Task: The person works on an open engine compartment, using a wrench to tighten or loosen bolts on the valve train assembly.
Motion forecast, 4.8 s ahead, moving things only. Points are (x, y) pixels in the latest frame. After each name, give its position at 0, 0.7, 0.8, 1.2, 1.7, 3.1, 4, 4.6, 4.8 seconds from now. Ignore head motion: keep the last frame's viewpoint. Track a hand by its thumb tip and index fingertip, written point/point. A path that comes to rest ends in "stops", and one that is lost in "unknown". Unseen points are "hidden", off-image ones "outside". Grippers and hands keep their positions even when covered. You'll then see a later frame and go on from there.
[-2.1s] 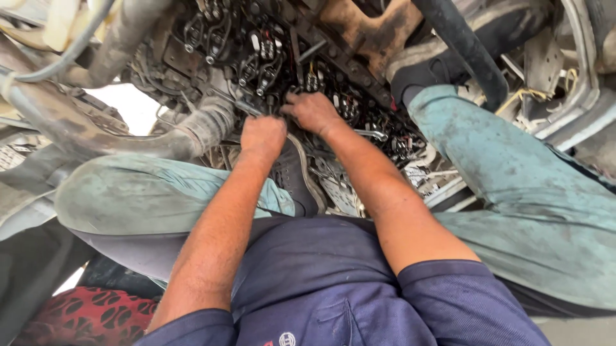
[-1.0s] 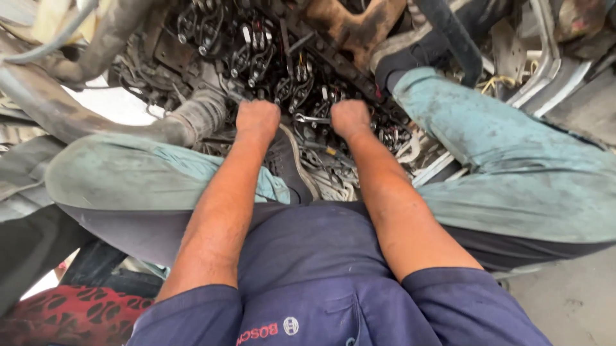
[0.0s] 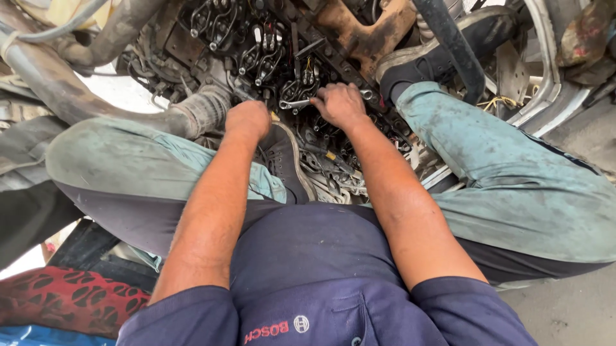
silver ring wrench: (325, 99) (320, 92) (321, 91) (323, 90) (324, 88) (314, 108) (314, 76) (324, 76) (324, 83)
thin metal feeler gauge: (243, 96) (244, 97) (244, 97) (247, 99) (249, 100) stops
left hand: (259, 115)/(260, 117) (267, 115)/(266, 120) (268, 113)/(267, 120) (274, 115)/(272, 122) (282, 115)/(273, 112) (279, 112)/(277, 117) (278, 112)/(275, 120) (275, 108)/(273, 117) (279, 106)/(276, 113)
right hand: (312, 100)/(321, 99) (306, 96)/(318, 89) (307, 96)/(318, 90) (308, 96)/(320, 91) (307, 94)/(320, 88) (315, 117)/(325, 122) (311, 91)/(325, 77) (322, 88)/(340, 83) (320, 89)/(341, 85)

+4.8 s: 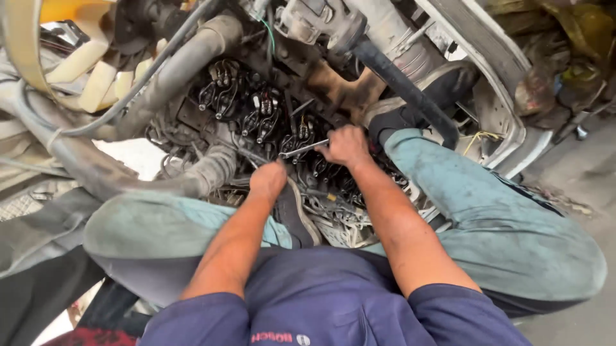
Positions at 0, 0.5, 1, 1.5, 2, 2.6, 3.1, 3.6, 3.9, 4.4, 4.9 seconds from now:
silver ring wrench: (318, 144) (309, 144) (291, 132) (285, 133) (295, 129) (305, 126) (309, 134) (313, 142) (307, 140) (308, 148) (308, 148)
thin metal feeler gauge: (256, 159) (255, 136) (252, 100) (259, 84) (316, 72) (351, 68) (332, 80) (314, 91) (279, 145) (272, 146) hidden
left hand: (281, 158)/(280, 163) (264, 148)/(260, 154) (251, 101)/(249, 103) (256, 92)/(254, 95) (311, 81)/(310, 78) (347, 74)/(342, 72) (377, 103)/(373, 87) (310, 101)/(309, 100) (277, 145)/(272, 140) (274, 156)/(263, 152) (280, 160)/(276, 160)
right hand: (318, 143)/(337, 136) (310, 143)/(332, 135) (295, 127)/(315, 107) (289, 131)/(305, 113) (305, 108)/(309, 98) (314, 103)/(324, 98) (330, 103)/(343, 106) (315, 133)/(336, 134) (320, 123)/(332, 127) (304, 96)/(311, 98) (308, 108)/(320, 107)

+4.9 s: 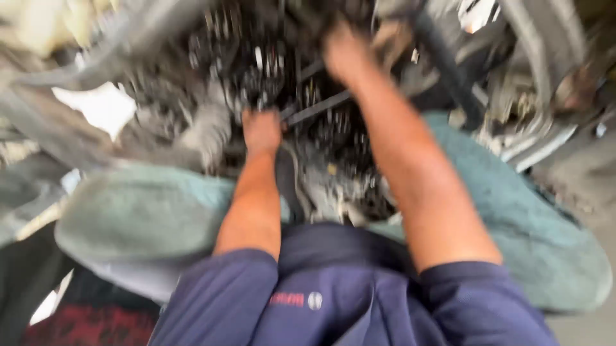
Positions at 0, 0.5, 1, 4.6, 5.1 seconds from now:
left hand: (282, 122)/(276, 121) (291, 122)/(289, 122) (287, 126)/(279, 122) unknown

